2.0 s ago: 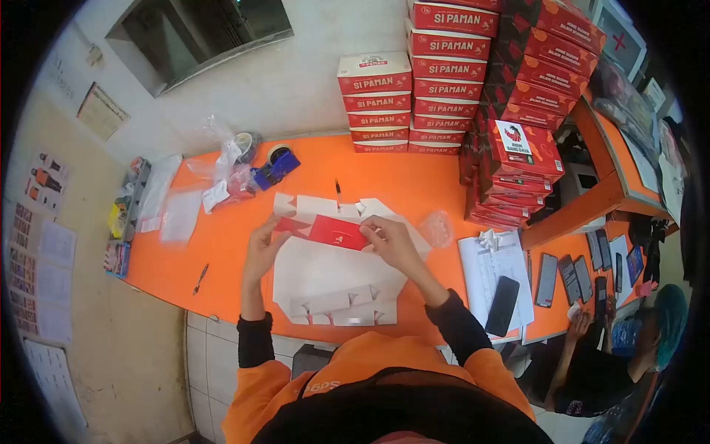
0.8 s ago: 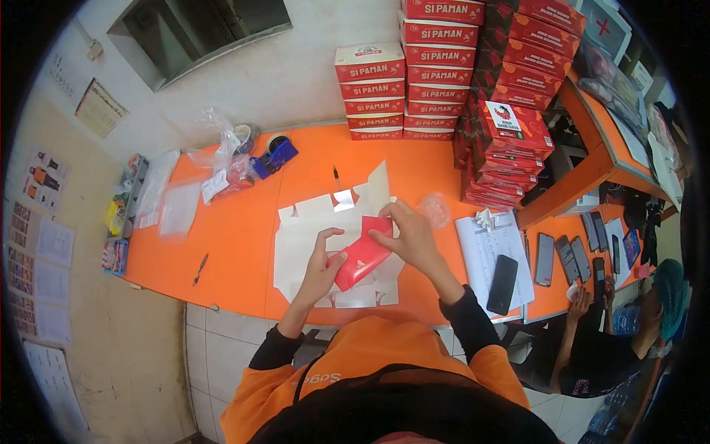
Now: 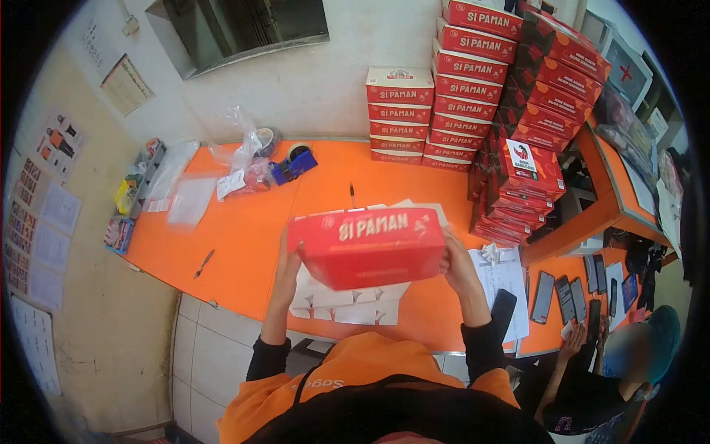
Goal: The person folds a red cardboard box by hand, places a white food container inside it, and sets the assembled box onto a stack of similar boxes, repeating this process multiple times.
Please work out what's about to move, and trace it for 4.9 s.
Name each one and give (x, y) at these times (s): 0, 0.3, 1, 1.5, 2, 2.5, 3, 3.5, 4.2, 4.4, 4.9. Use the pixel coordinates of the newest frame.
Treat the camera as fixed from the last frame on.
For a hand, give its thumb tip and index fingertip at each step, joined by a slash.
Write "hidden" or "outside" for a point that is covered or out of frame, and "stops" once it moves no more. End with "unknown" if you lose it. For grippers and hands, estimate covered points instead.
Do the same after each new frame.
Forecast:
red and cream cardboard food box: (368, 246) (341, 247) (348, 322) (361, 287) (377, 258) (361, 260) (362, 262) (363, 262) (363, 247) (347, 140) (405, 64)
left hand: (293, 250)/(284, 227) (301, 271)/(305, 261) (350, 315)/(352, 327) (337, 288)/(331, 272) (363, 275)/(359, 269) (313, 262)/(317, 253) (339, 276)/(326, 249) (341, 290)/(337, 261) (341, 264)/(323, 239) (321, 170)/(302, 154) (384, 61)/(355, 55)
right hand: (445, 235)/(433, 237) (417, 253)/(405, 246) (373, 317)/(373, 303) (396, 281)/(398, 283) (386, 283)/(390, 280) (402, 242)/(406, 223) (386, 265)/(394, 240) (389, 281)/(392, 258) (399, 264)/(402, 249) (386, 259)/(395, 240) (347, 309)/(343, 297)

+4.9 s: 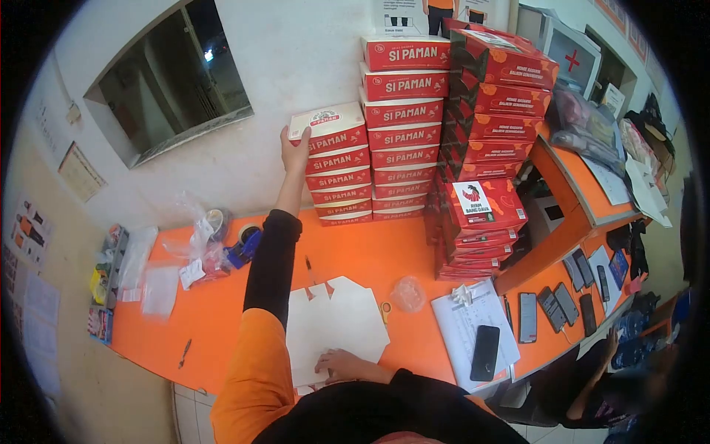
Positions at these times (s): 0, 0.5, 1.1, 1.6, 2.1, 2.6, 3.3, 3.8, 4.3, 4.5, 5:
red and cream cardboard food box: (335, 327) (318, 340) (301, 359) (304, 367) (309, 365) (298, 356) (308, 379) (296, 391) (298, 407) (288, 365) (303, 418)
left hand: (309, 127)/(281, 125) (258, 270)/(241, 249) (272, 381)/(271, 368) (295, 376)/(297, 368) (297, 370)/(302, 369) (260, 350)/(261, 344) (295, 365)/(291, 356) (287, 374)/(272, 367) (285, 376)/(269, 367) (252, 362)/(234, 344) (305, 399)/(304, 401)
right hand: (326, 383)/(320, 372) (325, 369)/(323, 368) (314, 349)/(316, 351) (318, 361)/(319, 359) (328, 369)/(327, 365) (318, 335)/(317, 331) (316, 354)/(311, 348) (322, 350)/(319, 336) (331, 372)/(322, 365) (376, 321)/(361, 326) (345, 361)/(328, 346)

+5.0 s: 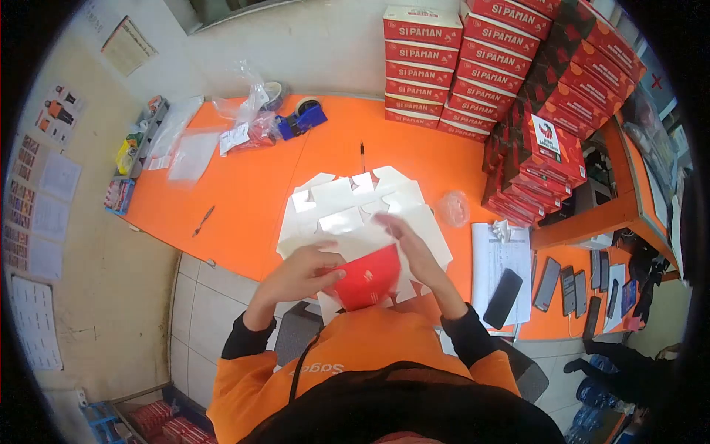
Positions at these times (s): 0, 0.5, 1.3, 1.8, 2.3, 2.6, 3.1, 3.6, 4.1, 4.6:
red and cream cardboard food box: (364, 272) (355, 286) (375, 226) (398, 227) (371, 233) stops
left hand: (340, 272)/(336, 276) (352, 277)/(350, 290) (332, 217)/(334, 209) (356, 231)/(353, 219) (316, 232)/(315, 227) stops
right hand: (398, 237)/(382, 219) (381, 273)/(383, 256) (416, 237)/(417, 240) (362, 272)/(363, 260) (498, 238)/(524, 206) (510, 248)/(532, 252) (521, 242)/(518, 266) (520, 248)/(516, 267) (522, 249)/(516, 269) (512, 255)/(542, 223)

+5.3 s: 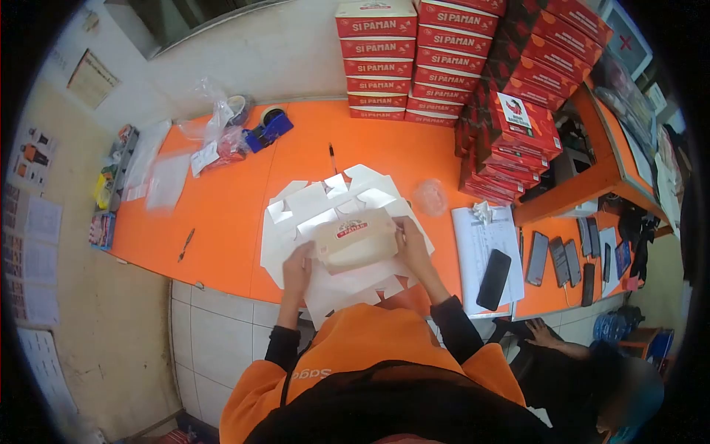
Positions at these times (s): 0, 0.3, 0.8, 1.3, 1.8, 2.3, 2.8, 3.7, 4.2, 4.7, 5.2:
red and cream cardboard food box: (355, 241) (357, 245) (361, 250) (361, 251) (337, 20) outside (376, 4) stops
red and cream cardboard food box: hidden hidden hidden hidden (359, 249) (359, 249) (358, 239) (382, 244) (384, 239) (401, 243) (409, 264)
left hand: (310, 255)/(311, 244) (325, 259)/(318, 241) (336, 281)/(329, 251) (332, 282)/(334, 257) (331, 53)/(301, 33) (351, 9)/outside (291, 259)/(302, 239) (341, 270)/(339, 261) (342, 256)/(338, 251) (357, 273)/(358, 265) (344, 264)/(342, 239)
right hand: (397, 230)/(396, 221) (394, 233)/(396, 221) (390, 273)/(391, 238) (399, 269)/(400, 263) (356, 304)/(346, 294) (362, 301)/(351, 297) (359, 261)/(357, 259) (384, 252)/(379, 248) (381, 248)/(380, 248) (372, 258)/(374, 253) (390, 249)/(395, 236)

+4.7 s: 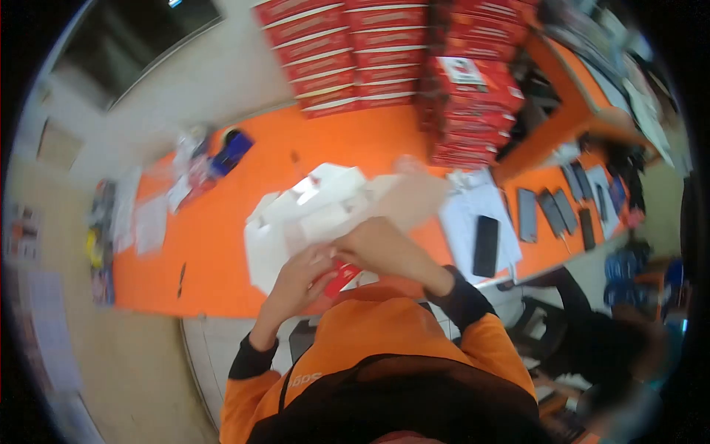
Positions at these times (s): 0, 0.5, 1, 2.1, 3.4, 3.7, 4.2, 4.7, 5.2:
red and cream cardboard food box: (361, 235) (371, 253) (382, 276) (367, 311) (353, 245) (356, 229) (335, 251) (330, 253) (336, 257)
left hand: (332, 273)/(332, 266) (316, 268)/(308, 243) (337, 277)/(329, 250) (332, 298)/(324, 304) (296, 242)/(299, 237) (319, 258)/(320, 254) (273, 270)/(274, 263) (301, 275)/(285, 255) (317, 290)/(298, 266)
right hand: (342, 255)/(344, 250) (359, 243)/(361, 228) (383, 290)/(384, 283) (363, 293)/(362, 289) (370, 267)/(375, 267) (351, 267)/(360, 265) (364, 222)/(367, 200) (358, 245)/(354, 215) (364, 271)/(359, 243)

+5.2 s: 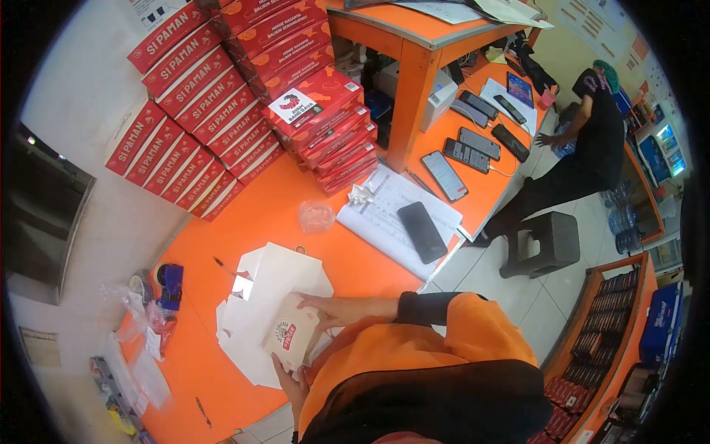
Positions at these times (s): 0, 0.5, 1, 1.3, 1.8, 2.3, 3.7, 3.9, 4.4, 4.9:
red and cream cardboard food box: (293, 332) (295, 332) (293, 332) (288, 332) (91, 155) (117, 123) stops
red and cream cardboard food box: hidden hidden hidden hidden (275, 318) (278, 322) (268, 326) (269, 336) (268, 348) (278, 360)
left hand: (299, 364)/(273, 353) (301, 367)/(279, 352) (303, 362)/(279, 350) (295, 362)/(272, 353) (94, 190)/(74, 188) (129, 199)/(96, 194) (263, 343)/(245, 336) (266, 347)/(247, 339) (264, 355)/(242, 348) (265, 364)/(248, 355)
right hand: (321, 330)/(302, 310) (327, 322)/(315, 315) (327, 324)/(318, 319) (331, 323)/(322, 319) (316, 351)/(306, 350) (295, 337)/(288, 337) (259, 310)/(251, 297) (269, 327)/(256, 316) (270, 339)/(256, 332) (271, 341)/(256, 329)

